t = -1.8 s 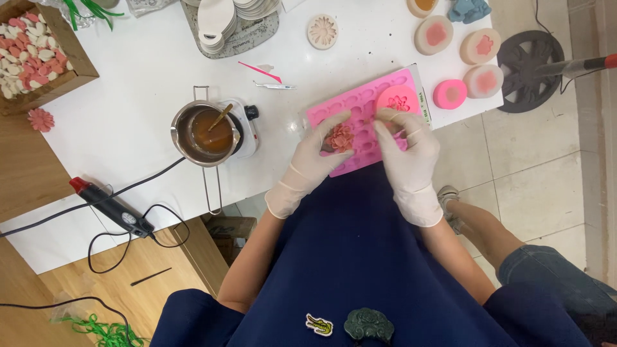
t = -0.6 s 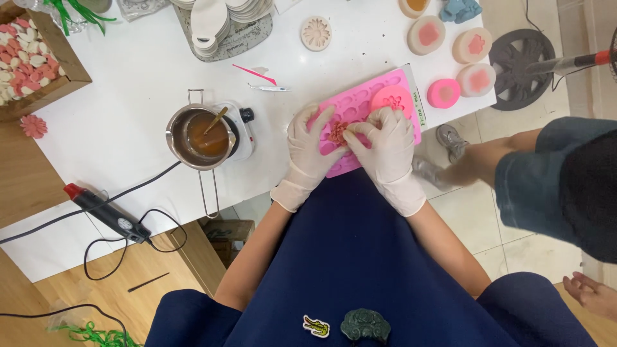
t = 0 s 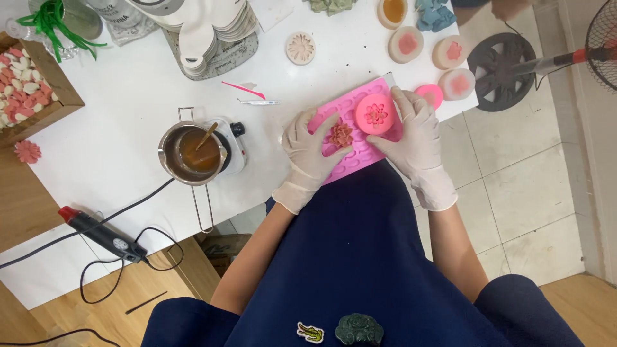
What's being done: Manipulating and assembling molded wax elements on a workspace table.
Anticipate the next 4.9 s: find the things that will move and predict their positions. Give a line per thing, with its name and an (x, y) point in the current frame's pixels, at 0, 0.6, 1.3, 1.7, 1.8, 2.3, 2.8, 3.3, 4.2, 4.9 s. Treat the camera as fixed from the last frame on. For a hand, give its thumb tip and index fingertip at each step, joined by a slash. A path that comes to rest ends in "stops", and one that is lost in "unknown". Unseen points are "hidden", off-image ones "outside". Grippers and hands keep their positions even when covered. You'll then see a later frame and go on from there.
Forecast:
round pink silicone flower mold: (375, 114) (378, 117) (347, 120) (303, 121) (296, 124) (303, 132) (313, 133) (322, 131) (321, 129) (328, 129)
left hand: (351, 150)/(336, 118) (339, 132)/(319, 99) (329, 116)/(337, 105) (286, 114)/(295, 106) (277, 116)/(286, 109) (283, 122)/(293, 116) (303, 125)/(304, 117) (309, 124)/(309, 118) (318, 127)/(311, 121) (324, 131)/(318, 122)
right hand: (371, 140)/(396, 89) (371, 138)/(389, 86) (348, 132)/(353, 118) (367, 135)/(367, 122) (360, 140)/(360, 127) (355, 137)/(354, 124) (328, 151)/(329, 130) (337, 144)/(341, 127) (335, 133)/(340, 107) (340, 128)/(345, 118)

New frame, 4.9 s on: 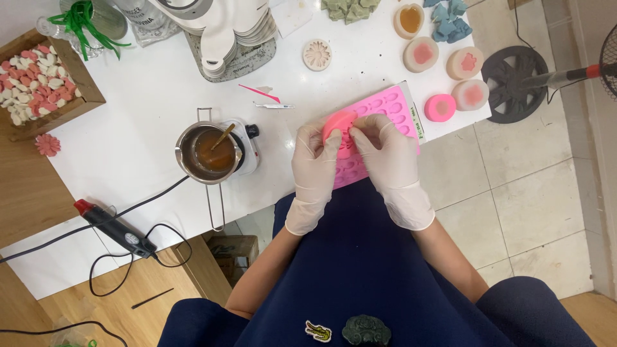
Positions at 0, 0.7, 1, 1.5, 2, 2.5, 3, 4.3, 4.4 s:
round pink silicone flower mold: (341, 132) (335, 129) (319, 131) (320, 136) (321, 136) (331, 128) (333, 132) (324, 140) (324, 140)
left hand: (337, 134)/(331, 125) (324, 123)/(318, 118) (303, 128)/(302, 122) (301, 123)/(308, 119) (304, 123)/(310, 118) (313, 127)/(311, 124) (318, 127)/(321, 120) (310, 133)/(307, 126) (310, 133)/(306, 126)
right hand: (353, 132)/(358, 122) (369, 127)/(368, 120) (392, 129)/(395, 122) (371, 141)/(376, 133) (366, 139)/(374, 136) (373, 134)/(376, 118) (342, 143)/(343, 121) (366, 132)/(369, 122) (362, 133)/(366, 124)

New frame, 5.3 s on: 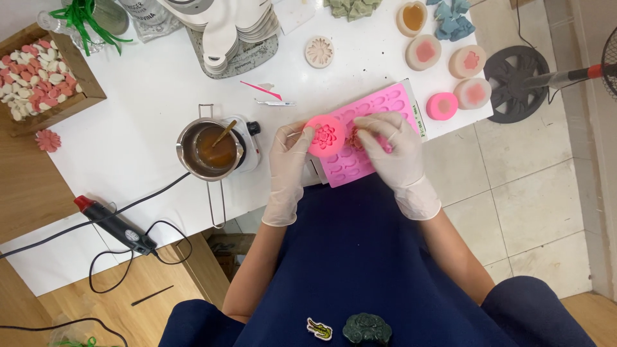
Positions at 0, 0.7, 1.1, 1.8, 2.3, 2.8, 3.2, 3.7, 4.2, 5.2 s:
round pink silicone flower mold: (325, 136) (328, 141) (331, 143) (334, 145) (352, 152) (378, 168) (363, 180) (331, 162) (319, 161) (315, 162)
left hand: (309, 131)/(307, 125) (312, 132)/(320, 129) (316, 134)/(321, 135) (318, 134)/(323, 137) (335, 137)/(338, 138) (359, 151)/(359, 148) (347, 165)/(349, 164) (317, 153)/(317, 149) (303, 153)/(303, 148) (301, 153)/(300, 147)
right hand: (364, 129)/(363, 120) (333, 149)/(334, 137) (331, 153)/(334, 142) (334, 159)/(339, 147) (360, 154)/(361, 146) (389, 169)/(392, 161) (366, 184)/(370, 176) (371, 148)/(373, 143) (369, 133)/(372, 127) (373, 120)/(368, 109)

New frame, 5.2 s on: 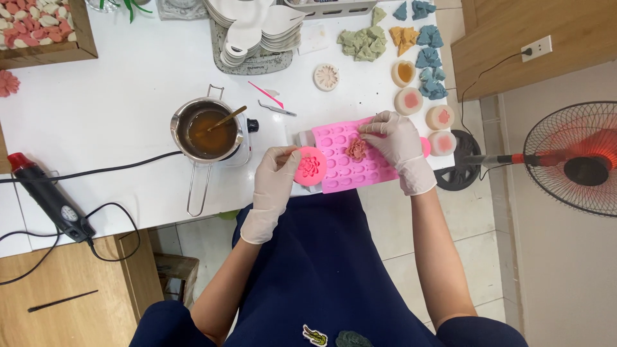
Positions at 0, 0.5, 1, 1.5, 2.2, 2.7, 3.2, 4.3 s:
round pink silicone flower mold: (308, 166) (306, 167) (313, 168) (322, 161) (339, 166) (339, 172) (338, 172) (315, 155)
left hand: (297, 154)/(295, 151) (295, 156)/(293, 151) (303, 156)/(301, 152) (308, 152)/(308, 145) (326, 152)/(331, 155) (329, 151)/(338, 156) (325, 150)/(332, 156) (299, 146)/(302, 146)
right hand: (365, 138)/(362, 127) (372, 140)/(374, 134) (362, 148)/(363, 140) (352, 153)/(351, 139) (343, 170)/(348, 150) (344, 173)/(349, 155) (348, 166)/(352, 155) (376, 152)/(375, 152)

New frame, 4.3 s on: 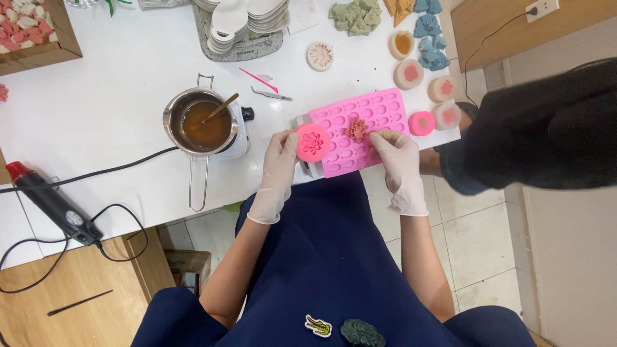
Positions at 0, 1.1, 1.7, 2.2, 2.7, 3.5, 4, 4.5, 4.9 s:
round pink silicone flower mold: (311, 143) (314, 143) (374, 166) (395, 167) (395, 164) (382, 150) (380, 149) (379, 146) (378, 143)
dusty pink wax flower: (357, 129) (357, 129) (357, 129) (355, 132) (355, 135) (374, 139) (384, 148) (382, 144) (382, 142)
left hand: (293, 134)/(298, 133) (296, 136)/(300, 134) (349, 150)/(351, 154) (352, 153)/(354, 112) (358, 157)/(353, 118) (373, 156)/(371, 120) (385, 167)/(386, 131) (386, 161)/(380, 128) (387, 160)/(378, 124)
right hand: (373, 135)/(372, 135) (389, 134)/(387, 132) (355, 187)/(380, 143) (374, 183)/(408, 145) (373, 177)/(411, 142) (361, 165)/(394, 130) (361, 159)/(397, 127) (359, 157)/(395, 125) (361, 153)/(394, 123)

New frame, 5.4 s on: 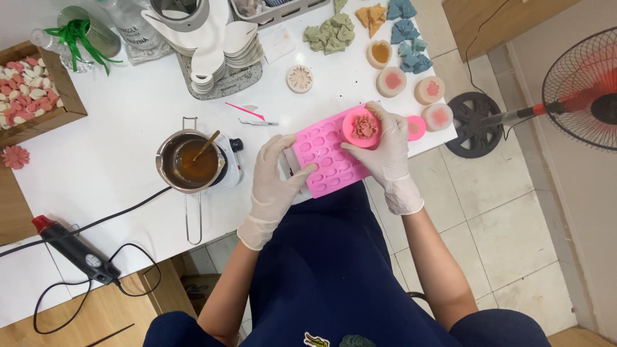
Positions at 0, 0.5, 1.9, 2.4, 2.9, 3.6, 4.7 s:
round pink silicone flower mold: (362, 127) (342, 66) (324, 78) stops
dusty pink wax flower: (364, 126) (346, 65) (324, 77) stops
round translucent mold with pink wax flower shape: (430, 90) (430, 90) (430, 90) (430, 90) (423, 89) (355, 143) (340, 157)
left hand: (314, 170)/(293, 140) (285, 160)/(262, 136) (299, 156)/(293, 138) (329, 170)/(327, 154) (323, 182)/(322, 164) (358, 148)/(347, 126) (342, 153)/(335, 138)
right hand: (344, 147)/(371, 106) (333, 91)/(348, 44) (342, 93)/(336, 61) (404, 128)/(415, 117) (404, 102)/(436, 82) (338, 161)/(365, 122) (350, 154)/(347, 145)

